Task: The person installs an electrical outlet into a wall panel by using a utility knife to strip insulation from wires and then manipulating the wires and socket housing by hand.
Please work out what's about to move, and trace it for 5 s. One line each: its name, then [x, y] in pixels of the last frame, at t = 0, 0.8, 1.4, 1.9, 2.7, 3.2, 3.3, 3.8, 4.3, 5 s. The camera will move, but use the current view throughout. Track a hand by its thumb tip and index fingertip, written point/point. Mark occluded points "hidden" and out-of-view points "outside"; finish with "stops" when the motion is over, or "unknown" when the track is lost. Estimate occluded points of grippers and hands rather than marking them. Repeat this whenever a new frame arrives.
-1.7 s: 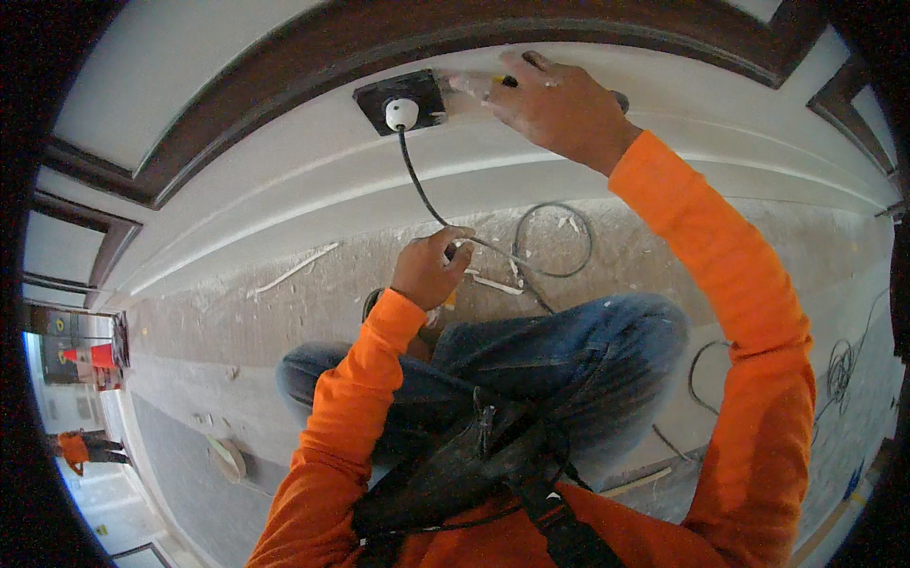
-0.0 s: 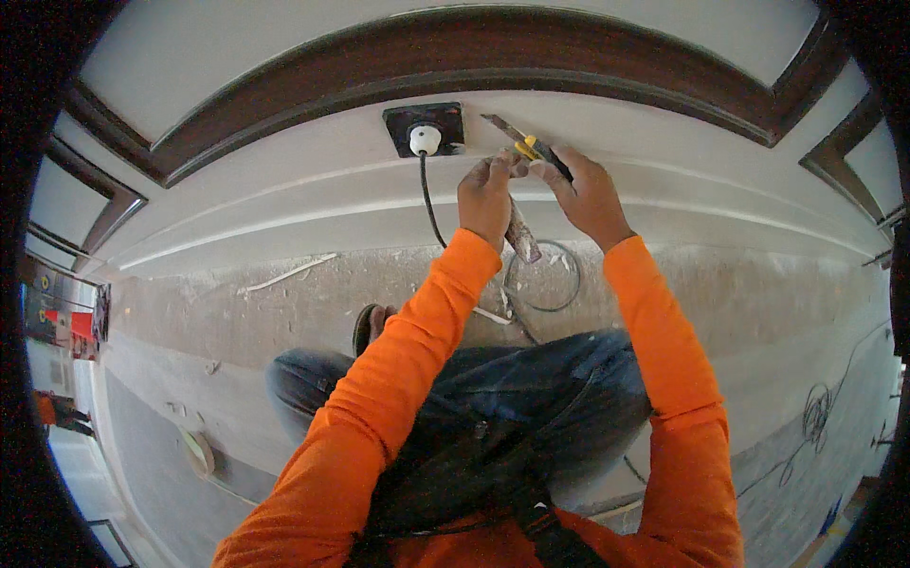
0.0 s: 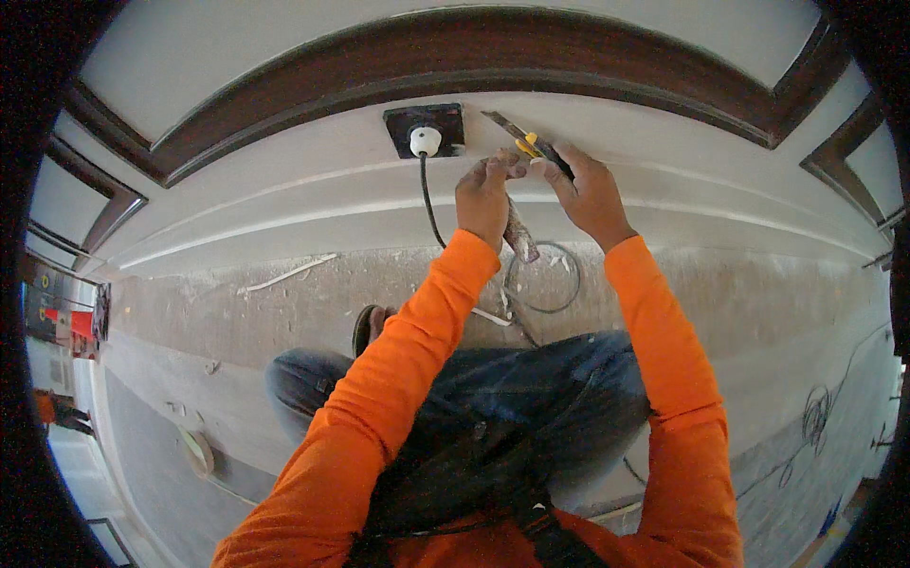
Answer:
yellow and black utility knife: [537, 148] [529, 137] [529, 146] [539, 156] [464, 167] [463, 174] [464, 168] [470, 169] [441, 186] [522, 173]
folded dusty piece of sandpaper: [519, 233] [499, 221] [486, 223] [468, 264] [418, 240] hidden hidden hidden hidden hidden
left hand: [501, 151]/[513, 159] [471, 145]/[500, 161] [468, 147]/[491, 157] [481, 176]/[476, 170] [454, 148]/[438, 125] [434, 143]/[443, 102] [431, 140]/[440, 99] [432, 144]/[448, 104] [397, 167]/[406, 146] [461, 170]/[450, 127]
right hand: [538, 166]/[551, 152] [529, 157]/[544, 132] [530, 159]/[541, 136] [537, 171]/[545, 159] [459, 184]/[475, 153] [457, 189]/[470, 161] [460, 183]/[472, 154] [469, 184]/[479, 161] [430, 214]/[441, 186] [524, 179]/[512, 179]

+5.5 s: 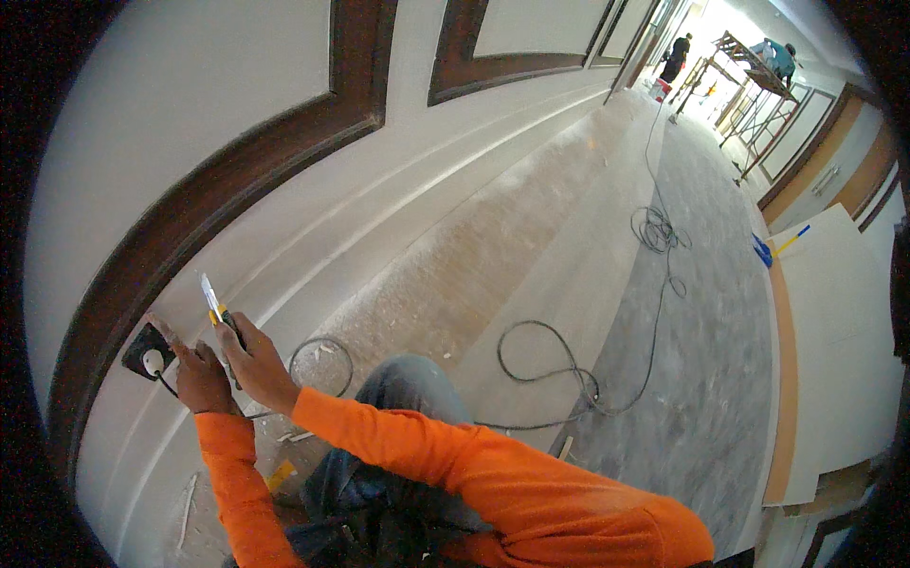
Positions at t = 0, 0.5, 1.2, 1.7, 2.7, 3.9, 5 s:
yellow and black utility knife: [222, 318] [217, 321] [221, 317] [222, 299] [242, 309] [240, 430] [191, 354]
folded dusty piece of sandpaper: hidden hidden hidden [252, 404] hidden [234, 481] [243, 469]
left hand: [195, 347]/[166, 325] [199, 347]/[182, 331] [201, 337]/[220, 345] [213, 346]/[171, 332] [227, 348]/[175, 343] [184, 416]/[196, 411] [197, 402]/[208, 404]
right hand: [223, 324]/[223, 333] [215, 331]/[214, 337] [217, 324]/[220, 337] [216, 312]/[221, 325] [231, 292]/[233, 304] [211, 407]/[238, 437] [190, 358]/[190, 356]

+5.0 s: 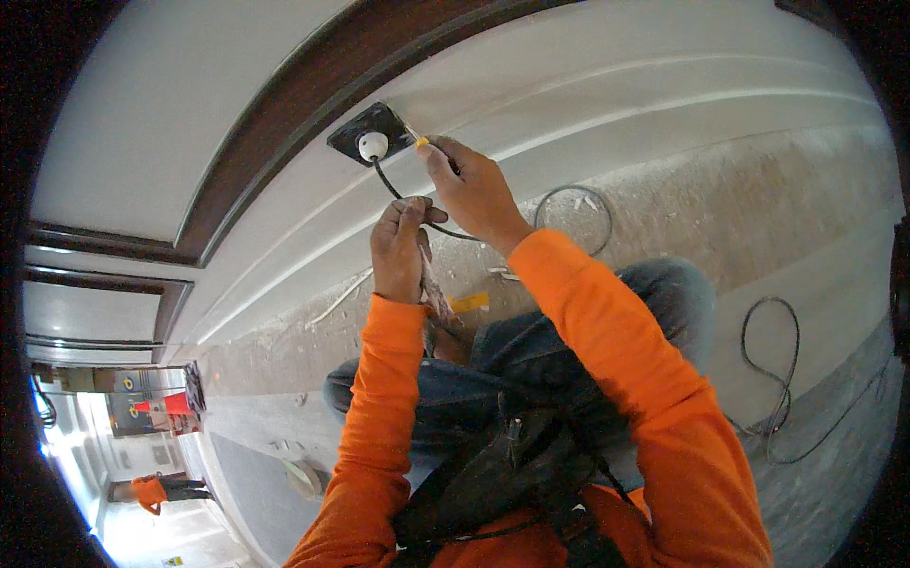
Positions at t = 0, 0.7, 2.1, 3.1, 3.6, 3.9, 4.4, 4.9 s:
yellow and black utility knife: [429, 148] [440, 147] [463, 97] [461, 99] [461, 93] [462, 102] [464, 90] [460, 87]
folded dusty piece of sandpaper: [432, 285] [422, 268] [422, 308] [427, 315] stops
left hand: [415, 199]/[429, 205] [408, 177]/[411, 174] [403, 236]/[409, 235] [415, 238]/[423, 238] [420, 241]/[427, 240] [421, 241]/[428, 241] [426, 242]/[432, 241] [427, 245]/[434, 244]
right hand: [427, 151]/[428, 150] [437, 154]/[440, 142] [454, 110]/[461, 87] [452, 108]/[459, 85] [450, 103]/[464, 86] [452, 110]/[461, 86] [450, 101]/[465, 78] [449, 97]/[463, 79]

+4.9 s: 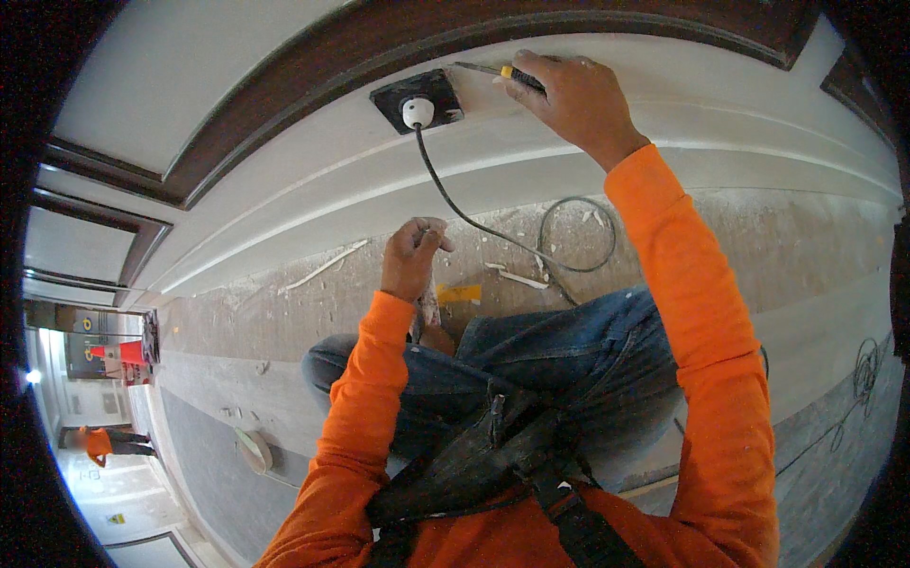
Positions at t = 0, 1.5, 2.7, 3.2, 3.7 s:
yellow and black utility knife: [519, 77] [514, 84] [518, 97] [520, 110] [473, 119]
right hand: [506, 84]/[523, 70] [505, 95]/[516, 70] [510, 104]/[520, 86] [515, 114]/[519, 95] [469, 133]/[483, 116]

